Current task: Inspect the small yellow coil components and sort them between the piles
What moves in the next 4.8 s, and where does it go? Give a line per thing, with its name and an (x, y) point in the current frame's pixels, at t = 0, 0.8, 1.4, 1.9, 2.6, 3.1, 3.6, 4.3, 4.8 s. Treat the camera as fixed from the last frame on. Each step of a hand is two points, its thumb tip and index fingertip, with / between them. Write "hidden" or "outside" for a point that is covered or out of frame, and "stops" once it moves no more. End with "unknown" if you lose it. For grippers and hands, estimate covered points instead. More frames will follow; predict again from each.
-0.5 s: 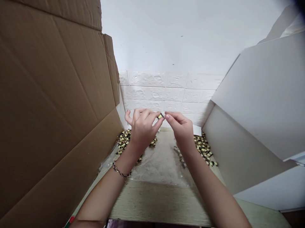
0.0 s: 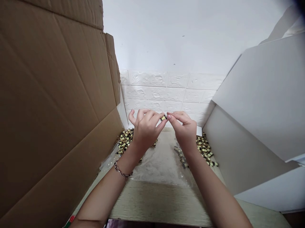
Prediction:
left hand: (167, 120)/(164, 116) (168, 121)/(165, 116) (170, 122)/(167, 118) (170, 123)/(167, 119) (169, 120)/(166, 118) (170, 122)/(166, 119) (169, 123)/(166, 120) (166, 122)/(162, 122) (162, 122)/(161, 121)
right hand: (169, 116)/(166, 114) (172, 113)/(172, 119) (174, 113)/(174, 121) (173, 115)/(175, 122) (173, 114)/(171, 121) (173, 114)/(172, 122) (172, 116)/(173, 122) (168, 118)/(169, 121) (163, 122)/(162, 124)

